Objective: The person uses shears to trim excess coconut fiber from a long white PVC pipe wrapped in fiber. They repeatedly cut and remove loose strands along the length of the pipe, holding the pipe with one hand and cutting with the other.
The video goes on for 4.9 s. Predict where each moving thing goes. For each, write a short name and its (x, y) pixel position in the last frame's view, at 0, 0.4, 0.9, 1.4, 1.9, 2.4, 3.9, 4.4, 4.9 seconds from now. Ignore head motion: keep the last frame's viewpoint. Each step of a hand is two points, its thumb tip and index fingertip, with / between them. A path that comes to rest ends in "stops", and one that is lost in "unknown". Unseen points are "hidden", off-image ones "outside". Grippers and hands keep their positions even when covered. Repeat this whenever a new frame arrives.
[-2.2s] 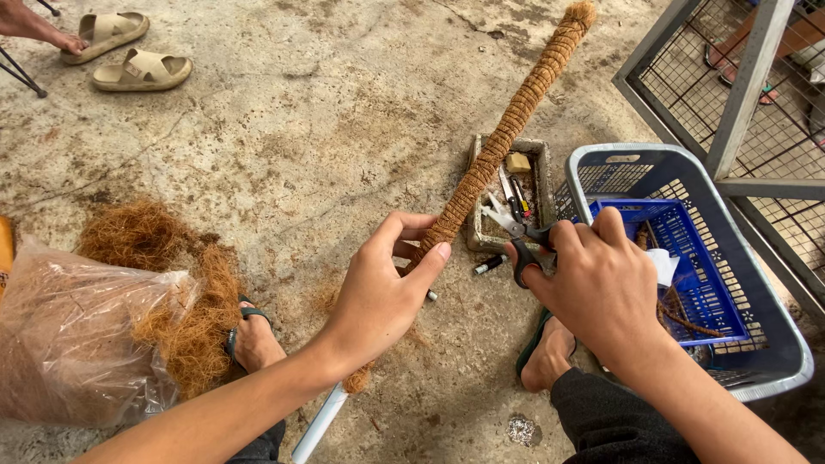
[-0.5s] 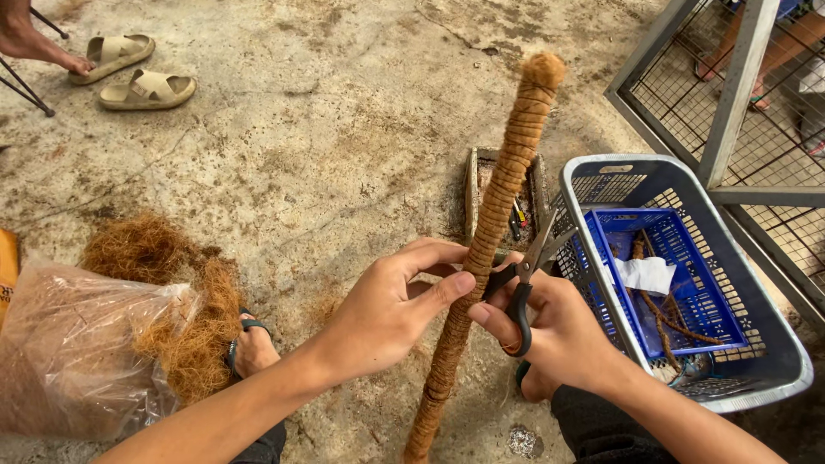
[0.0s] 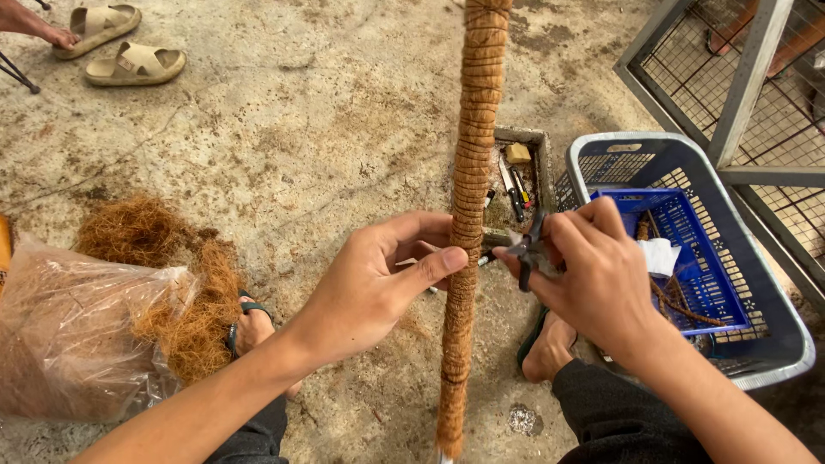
white PVC pipe wrapped in coconut fiber: (468, 226) (473, 231) (480, 241) (472, 243) (466, 239) (460, 240) (440, 229) (447, 228) (374, 186)
black-handled scissors: (528, 247) (523, 248) (536, 243) (535, 249) (517, 265) (514, 257) (497, 237) (501, 240) (509, 213)
left hand: (459, 259)/(474, 241) (462, 269)/(478, 245) (464, 276)/(481, 250) (462, 269)/(475, 247) (456, 267)/(470, 245) (452, 258)/(466, 247) (415, 247)/(453, 226) (422, 246)/(457, 229) (379, 201)/(381, 180)
right hand: (507, 260)/(550, 246) (542, 264)/(555, 239) (529, 227)/(586, 246) (534, 233)/(591, 261) (541, 274)/(553, 266) (542, 274)/(566, 266) (533, 241)/(543, 231) (523, 237)/(549, 248) (495, 222)/(542, 237)

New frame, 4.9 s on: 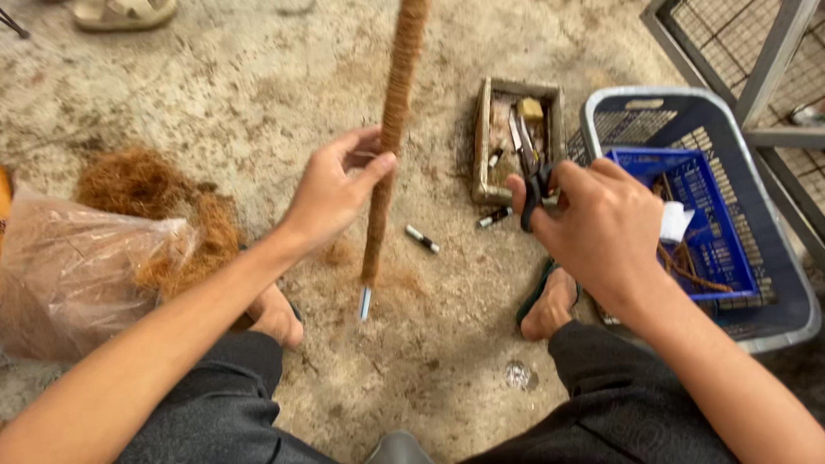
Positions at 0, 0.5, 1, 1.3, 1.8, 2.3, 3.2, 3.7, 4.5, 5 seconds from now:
white PVC pipe wrapped in coconut fiber: (389, 144) (343, 179) (313, 183) (315, 182) (529, 167) (580, 185) (492, 182) (523, 190) (539, 223) (512, 202)
black-handled scissors: (531, 174) (519, 172) (531, 179) (533, 185) (672, 147) (680, 160) (605, 185) (609, 197) (621, 216) (577, 201)
left hand: (394, 159)/(397, 138) (356, 195)/(353, 195) (332, 181)/(329, 180) (344, 179)/(343, 182) (506, 295)/(496, 271) (487, 256)/(539, 205) (513, 205)/(513, 174) (524, 243)/(535, 219) (525, 235)/(548, 257) (504, 207)/(524, 220)
right hand: (515, 183)/(565, 201) (504, 188)/(550, 204) (516, 194)/(564, 210) (525, 194)/(568, 213) (630, 144)/(567, 160) (606, 179)/(586, 183) (541, 221)/(533, 200) (557, 204)/(575, 192) (542, 253)/(534, 221) (542, 208)/(602, 184)

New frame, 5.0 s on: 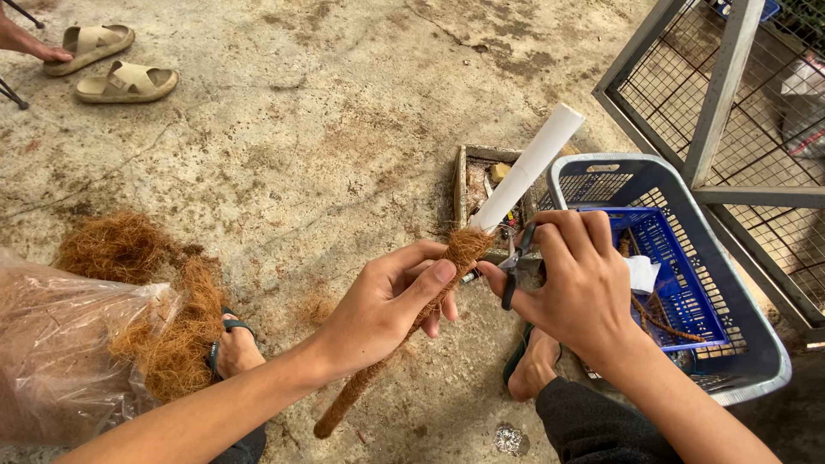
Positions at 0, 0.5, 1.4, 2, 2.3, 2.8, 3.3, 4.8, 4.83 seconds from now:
white PVC pipe wrapped in coconut fiber: (454, 264) (447, 268) (427, 277) (424, 277) (422, 274) (425, 275) (425, 277) (420, 281) (420, 281)
left hand: (445, 271)/(468, 279) (444, 264)/(468, 282) (458, 278)/(468, 278) (454, 272)/(464, 273) (452, 270)/(460, 269) (452, 275)/(455, 269) (457, 276)/(455, 269) (443, 277)/(444, 250) (441, 275)/(443, 250)
right hand: (485, 267)/(533, 245) (486, 277)/(526, 250) (529, 300)/(549, 265) (522, 300)/(560, 282) (535, 295)/(556, 281) (518, 303)/(551, 289) (484, 303)/(560, 274) (507, 293)/(546, 285) (507, 290)/(546, 285)

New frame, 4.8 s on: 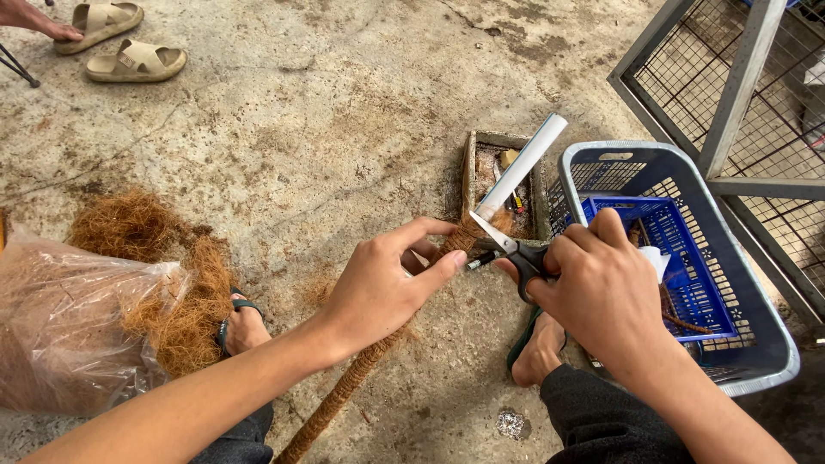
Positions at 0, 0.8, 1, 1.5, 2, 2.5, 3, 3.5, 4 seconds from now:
white PVC pipe wrapped in coconut fiber: (432, 268) (435, 277) (420, 267) (402, 257) (386, 206) (376, 207) (379, 215) (398, 210) (403, 209)
black-handled scissors: (513, 249) (515, 246) (542, 220) (532, 246) (591, 264) (677, 277) (687, 292) (699, 277) (607, 236)
small tuft of coconut fiber: (504, 222) (499, 234) (529, 212) hidden hidden hidden hidden hidden hidden
left hand: (454, 262)/(455, 237) (453, 261)/(453, 240) (434, 261)/(444, 249) (403, 250)/(411, 239) (375, 224)/(388, 213) (368, 222)/(379, 216) (378, 205)/(384, 199) (396, 214)/(397, 205) (412, 225)/(406, 205)
right hand: (519, 280)/(559, 275) (480, 252)/(494, 241) (507, 234)/(514, 224) (517, 253)/(525, 265) (578, 254)/(580, 266) (654, 281)/(661, 295) (670, 294)/(675, 306) (680, 275)/(685, 293) (578, 246)/(576, 256)

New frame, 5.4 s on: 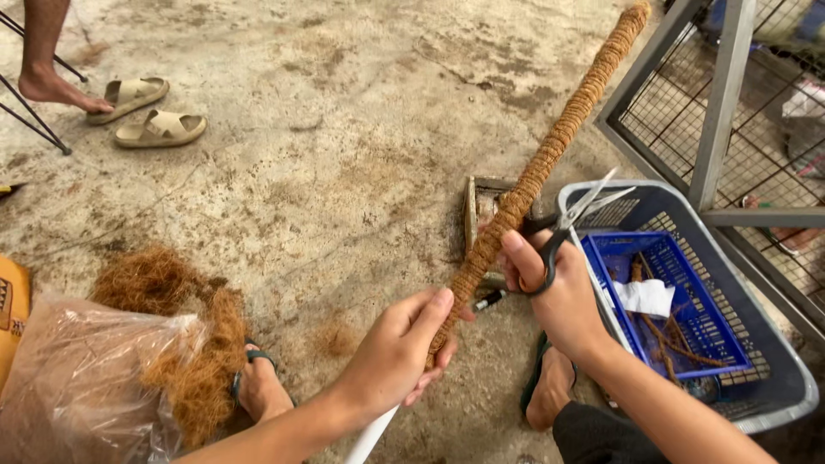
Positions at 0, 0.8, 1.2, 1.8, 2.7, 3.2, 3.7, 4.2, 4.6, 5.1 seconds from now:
white PVC pipe wrapped in coconut fiber: (496, 235) (466, 229) (461, 225) (460, 229) (457, 233) (457, 238) (452, 241) (440, 244) stops
black-handled scissors: (563, 226) (484, 293) (489, 290) (480, 294) (469, 298) (478, 302) (482, 297) (480, 299) stops
left hand: (443, 293)/(469, 323) (418, 271)/(451, 273) (413, 268)/(445, 283) (424, 284)/(447, 294) (427, 293)/(437, 273) (429, 287)/(445, 269) (426, 290)/(444, 269) (411, 279)/(444, 265) (409, 280)/(442, 264) (413, 282)/(448, 268)
right hand: (509, 235)/(507, 268) (464, 304)/(510, 298) (500, 294)/(517, 297) (465, 308)/(518, 302) (488, 311)/(506, 308) (465, 315)/(514, 308) (492, 309)/(518, 312) (482, 314)/(516, 304) (500, 306)/(515, 306) (461, 309)/(501, 307)

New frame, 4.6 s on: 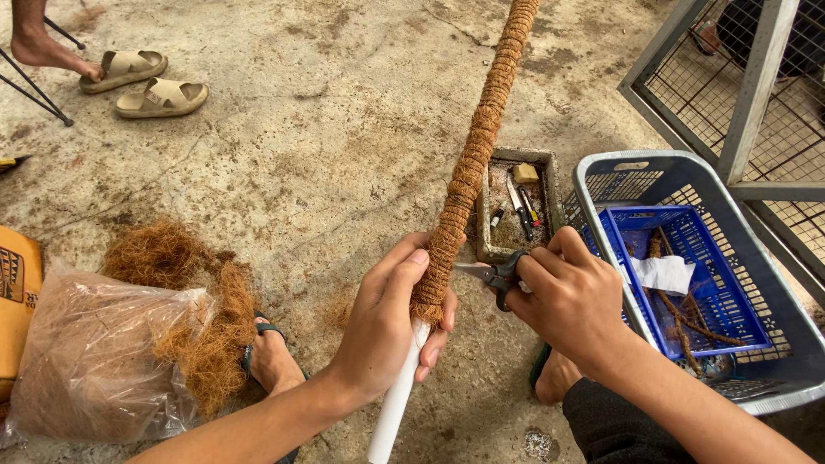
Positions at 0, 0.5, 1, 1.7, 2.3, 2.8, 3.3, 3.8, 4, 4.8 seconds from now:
white PVC pipe wrapped in coconut fiber: (454, 219) (460, 222) (457, 221) (502, 173) (504, 187) (506, 193) (512, 188) (501, 187) (450, 191) (475, 303)
black-handled scissors: (496, 275) (492, 280) (494, 275) (509, 283) (509, 286) (520, 283) (514, 279) (528, 276) (527, 296) (545, 349)
left hand: (421, 257)/(456, 240) (425, 259)/(463, 244) (425, 259)/(460, 247) (444, 271)/(465, 244) (452, 276)/(472, 254) (456, 278)/(471, 254) (457, 276)/(472, 251) (451, 269)/(466, 249) (442, 239)/(453, 245) (467, 274)/(474, 303)
right hand: (517, 285)/(533, 285) (475, 287)/(518, 286) (515, 278)/(533, 283) (514, 291)/(541, 291) (516, 300)/(539, 294) (531, 297)/(550, 296) (522, 300)/(546, 295) (513, 294)/(548, 294) (492, 302)/(525, 291) (498, 344)/(502, 278)

